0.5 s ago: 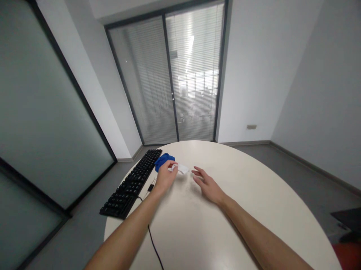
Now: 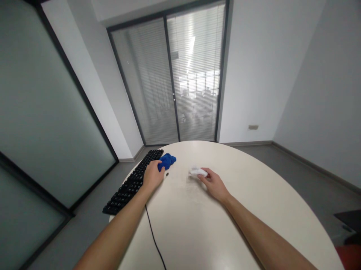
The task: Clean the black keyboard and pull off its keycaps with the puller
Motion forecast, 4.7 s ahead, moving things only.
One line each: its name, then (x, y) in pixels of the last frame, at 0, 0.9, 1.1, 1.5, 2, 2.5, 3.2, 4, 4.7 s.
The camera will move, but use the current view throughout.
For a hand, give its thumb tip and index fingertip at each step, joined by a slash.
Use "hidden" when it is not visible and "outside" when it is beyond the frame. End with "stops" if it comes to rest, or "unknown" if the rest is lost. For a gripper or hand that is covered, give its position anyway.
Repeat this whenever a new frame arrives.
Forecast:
black keyboard: (134, 181) (138, 180) (147, 179) (187, 194) (197, 200) (197, 200) (206, 203) (204, 197) (206, 199)
white cleaning wipe: (197, 173) (197, 173) (199, 172) (222, 162) (215, 167) (213, 168) (223, 170) stops
left hand: (163, 167)/(162, 163) (149, 172)/(135, 162) (158, 171)/(144, 159) (201, 191)/(187, 171) (212, 193)/(195, 181) (200, 204)/(197, 187) (215, 235)/(220, 206) (216, 212)/(210, 190) (214, 212)/(212, 193)
right hand: (199, 175)/(198, 171) (199, 176)/(198, 173) (200, 174)/(199, 172) (220, 164)/(216, 161) (214, 170)/(217, 169) (212, 171)/(216, 171) (221, 171)/(228, 166) (227, 198)/(233, 200) unknown

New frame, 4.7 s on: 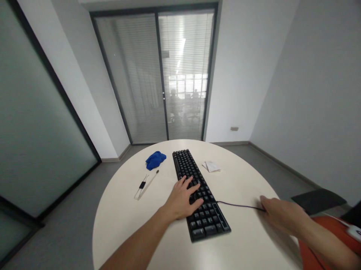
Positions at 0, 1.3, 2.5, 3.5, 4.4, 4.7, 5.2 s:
black keyboard: (196, 191) (213, 204) (230, 200) (231, 199) (220, 181) (212, 186) (210, 194)
left hand: (202, 202)/(200, 185) (182, 180)/(186, 172) (177, 176)/(179, 176) (180, 197)/(182, 182) (176, 182)/(173, 177) (174, 179)/(169, 180) (174, 186)/(170, 190)

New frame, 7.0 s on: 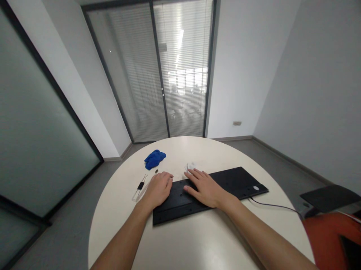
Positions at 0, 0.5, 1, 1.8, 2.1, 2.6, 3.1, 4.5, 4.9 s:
black keyboard: (210, 194) (205, 192) (201, 189) (198, 189) stops
left hand: (172, 178)/(174, 179) (175, 185)/(174, 177) (170, 182)/(172, 174) (192, 193)/(187, 177) (195, 199)/(188, 181) (191, 194)/(186, 178) (182, 187)/(178, 173) (182, 189)/(178, 174) (178, 188)/(173, 175)
right hand: (185, 187)/(184, 174) (191, 207)/(189, 180) (196, 188)/(197, 168) (213, 176)/(212, 169) (213, 180)/(211, 174) (212, 175)/(211, 170) (207, 177)/(210, 167) (214, 178)/(213, 167) (214, 176)/(214, 165)

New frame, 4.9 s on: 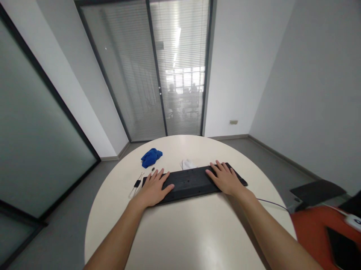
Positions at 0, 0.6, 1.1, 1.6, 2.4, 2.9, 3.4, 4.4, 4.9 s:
black keyboard: (192, 184) (193, 185) (196, 185) (205, 182) (219, 179) (216, 178) (215, 180) (216, 192) (215, 192)
black keycap: hidden hidden hidden hidden (153, 191) (155, 180) (152, 166) hidden hidden
left hand: (174, 185)/(170, 173) (168, 187)/(162, 177) (170, 187)/(162, 174) (178, 185)/(171, 173) (156, 192)/(155, 187) (156, 181)/(155, 179) (157, 166)/(154, 164) (165, 180)/(166, 176) (165, 185)/(165, 182)
right hand: (209, 173)/(209, 163) (201, 177)/(203, 164) (198, 182)/(199, 162) (199, 185)/(200, 166) (210, 180)/(212, 164) (208, 179)/(212, 166) (207, 181)/(205, 173) (204, 206)/(193, 193) (205, 207)/(194, 193)

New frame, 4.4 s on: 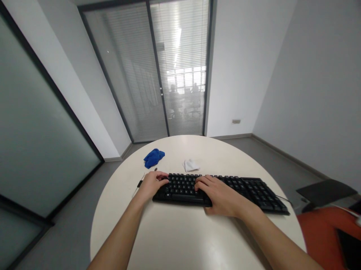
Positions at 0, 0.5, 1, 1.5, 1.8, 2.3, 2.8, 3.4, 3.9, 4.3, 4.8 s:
white cleaning wipe: (191, 165) (191, 165) (191, 165) (191, 165) (191, 165) (191, 165) (191, 165) (188, 165) (177, 169) (168, 179) (171, 181)
left hand: (168, 181)/(169, 177) (167, 186)/(167, 182) (167, 186)/(169, 186) (168, 186)/(169, 187) (167, 186)/(169, 187) (168, 185)/(168, 187) (166, 176)/(168, 175) (161, 175)/(165, 174) (161, 172)/(164, 172) (164, 175)/(166, 175) (166, 177)/(170, 176)
right hand: (208, 206)/(196, 193) (208, 207)/(197, 193) (208, 207)/(197, 193) (208, 208)/(198, 194) (207, 209)/(198, 195) (200, 210)/(194, 192) (198, 205)/(191, 190) (190, 169)/(187, 166) (180, 170)/(174, 166) (176, 181)/(166, 180) (179, 184)/(170, 184)

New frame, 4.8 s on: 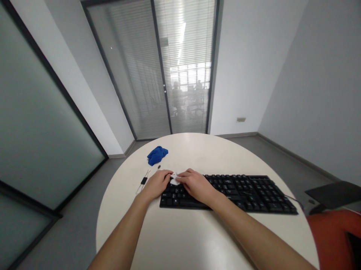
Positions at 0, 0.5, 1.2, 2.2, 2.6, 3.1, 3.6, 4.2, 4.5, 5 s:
black keyboard: (225, 194) (225, 194) (224, 185) stops
white cleaning wipe: (176, 178) (183, 177) (185, 176) (187, 176) (186, 176) (183, 185) (183, 187) (182, 184) (186, 177) (183, 183)
left hand: (171, 175)/(175, 173) (169, 175)/(172, 171) (174, 174)/(174, 168) (175, 174)/(177, 170) (173, 174)/(177, 169) (173, 175)/(177, 170) (173, 175)/(178, 170) (172, 175)/(176, 169) (175, 181)/(175, 168) (171, 176)/(173, 167)
right hand: (184, 182)/(175, 182) (189, 217)/(181, 175) (193, 206)/(183, 172) (193, 202)/(186, 176) (194, 201)/(183, 178) (190, 197)/(180, 189) (189, 197)/(178, 195) (190, 193)/(178, 187) (191, 184)/(181, 178) (191, 188)/(179, 188)

